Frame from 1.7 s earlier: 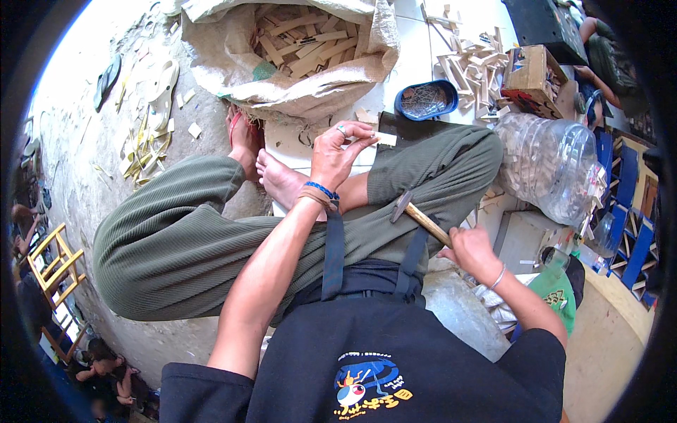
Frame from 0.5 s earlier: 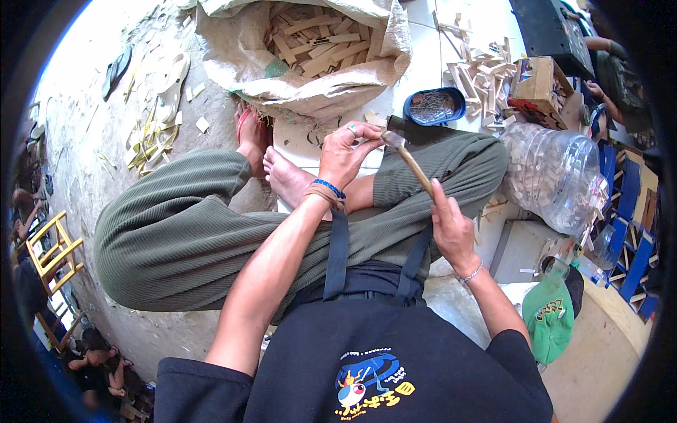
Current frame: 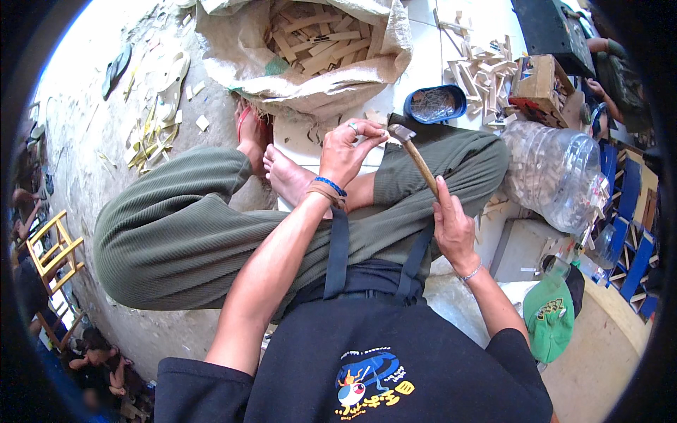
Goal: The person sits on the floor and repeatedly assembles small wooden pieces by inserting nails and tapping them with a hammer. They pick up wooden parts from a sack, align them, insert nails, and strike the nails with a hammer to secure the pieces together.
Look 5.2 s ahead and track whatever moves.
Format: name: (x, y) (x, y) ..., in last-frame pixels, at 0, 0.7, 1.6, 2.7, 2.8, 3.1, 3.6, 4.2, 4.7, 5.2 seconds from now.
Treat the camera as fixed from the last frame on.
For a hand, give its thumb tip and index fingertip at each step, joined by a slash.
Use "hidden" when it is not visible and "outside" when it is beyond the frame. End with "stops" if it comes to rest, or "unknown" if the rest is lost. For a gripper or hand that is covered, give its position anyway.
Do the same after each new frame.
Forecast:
hammer with wooden handle: (426, 173) (420, 178) (424, 174) (421, 187) (414, 180) (416, 181) (416, 178) (414, 177) (441, 185) (456, 230)
left hand: (383, 140)/(379, 135) (383, 140)/(380, 135) (383, 146)/(377, 131) (376, 139)/(368, 123) (376, 139)/(368, 122) unknown
right hand: (434, 205)/(437, 177) (431, 208)/(433, 179) (429, 203)/(434, 175) (428, 210)/(429, 185) (428, 210)/(426, 184) (428, 209)/(425, 184) (428, 207)/(425, 182) (428, 207)/(426, 181) (442, 214)/(451, 191) (444, 227)/(451, 215)

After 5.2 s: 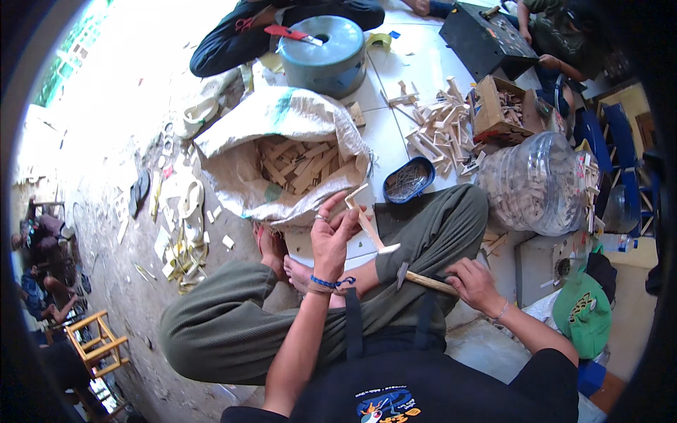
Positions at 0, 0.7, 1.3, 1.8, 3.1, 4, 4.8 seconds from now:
hammer with wooden handle: (439, 286) (416, 276) stops
nailed wooden strip assembly: (367, 223) (438, 150) hidden hidden hidden hidden hidden
long wooden strip: hidden hidden hidden hidden (347, 239) (363, 229) (333, 216)
left hand: (352, 211)/(344, 194) (321, 191)/(312, 181) (298, 168)/(296, 157) (272, 173)/(271, 167) (362, 239)/(356, 226) (374, 224)/(371, 212) (338, 209)/(330, 204)
right hand: (446, 282)/(450, 270) (437, 162)/(439, 153) (416, 202)/(419, 202) (358, 229)/(358, 219) (353, 207)/(352, 197) (386, 218)/(388, 211) (375, 215)/(383, 212)

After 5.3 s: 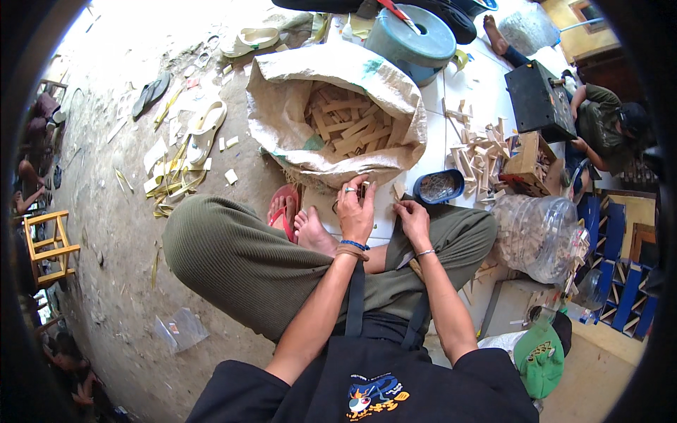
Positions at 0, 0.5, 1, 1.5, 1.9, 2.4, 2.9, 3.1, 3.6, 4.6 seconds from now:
long wooden strip: (364, 189) (365, 189) (367, 191) (367, 190) (368, 192) (386, 199) (421, 205) (423, 207) (423, 220) (419, 220)
short wooden piece: (396, 207) (394, 207) (394, 207) (393, 206) (391, 207) (405, 194) (425, 204) (427, 207) (426, 220) (424, 220)
left hand: (373, 186)/(364, 178) (373, 186)/(365, 179) (377, 188)/(369, 180) (377, 188)/(370, 179) (378, 190)/(369, 181) (406, 201)/(399, 185) (419, 213)/(431, 193) (421, 218)/(434, 197) (418, 229)/(437, 210) (414, 224)/(424, 213)
right hand: (396, 204)/(399, 204) (395, 205)/(400, 206) (393, 206)/(399, 207) (391, 206)/(398, 207) (388, 207)/(403, 207) (411, 197)/(406, 197) (438, 208)/(427, 200) (436, 214)/(425, 205) (429, 223)/(422, 221) (423, 228)/(429, 223)

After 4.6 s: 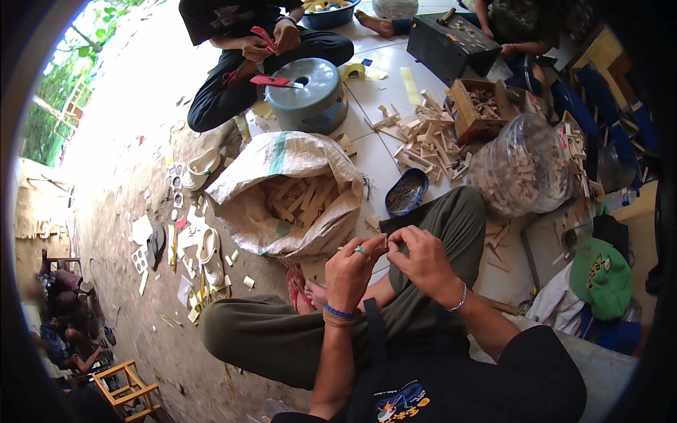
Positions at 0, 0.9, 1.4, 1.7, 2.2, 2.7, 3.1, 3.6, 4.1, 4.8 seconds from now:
long wooden strip: (382, 245) (372, 239) (361, 246) (364, 249) (369, 253) (373, 256) (365, 250) (374, 241) (360, 249) (378, 240)
short wooden piece: (387, 242) (377, 234) (378, 241) (379, 245) (390, 252) (398, 255) (370, 231) (382, 230) stops
left hand: (381, 250)/(382, 237) (377, 242)/(376, 228) (374, 243)/(369, 241) (374, 245)/(373, 243) (382, 248)/(382, 248) (383, 253)/(384, 250) (363, 230)/(369, 224) (374, 229)/(372, 225) (355, 228)/(347, 223) (383, 240)/(378, 231)
right hand: (391, 248)/(394, 241) (414, 195)/(413, 193) (388, 237)/(380, 237) (389, 244)/(381, 244) (395, 250)/(392, 248) (402, 244)/(402, 242) (412, 193)/(415, 194) (390, 226)/(385, 222) (389, 228)/(386, 227) (390, 232)/(387, 230)

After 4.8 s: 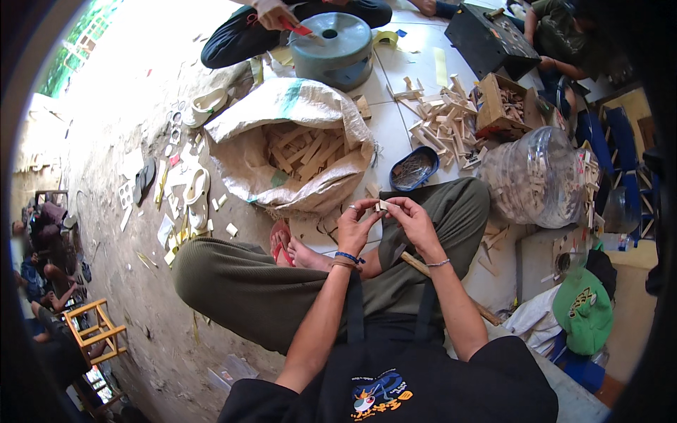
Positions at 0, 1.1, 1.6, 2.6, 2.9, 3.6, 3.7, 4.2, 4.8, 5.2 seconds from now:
right hand: (390, 205)/(386, 203) (388, 208)/(383, 206) (388, 208)/(385, 207) (390, 206)/(388, 207) (422, 170)/(422, 169) (421, 171)/(426, 170) (423, 169)/(426, 167) (404, 193)/(400, 187) (389, 203)/(387, 198) (390, 205)/(389, 201)

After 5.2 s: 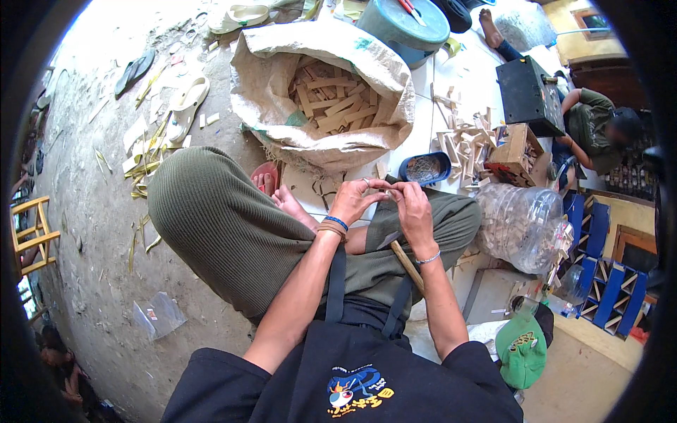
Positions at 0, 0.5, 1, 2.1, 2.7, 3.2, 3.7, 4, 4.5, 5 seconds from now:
hammer with wooden handle: (414, 275) (414, 275) (414, 275) (414, 275) (414, 275) (414, 275) (414, 275) (421, 271) (428, 228) (426, 229)
right hand: (396, 191)/(397, 187) (395, 190)/(397, 187) (392, 194)/(392, 188) (391, 190)/(388, 190) (389, 191)/(386, 190) (388, 193)/(386, 191) (409, 254)/(423, 246) (417, 293)/(424, 280) (414, 256)/(421, 231) (409, 259)/(418, 233)

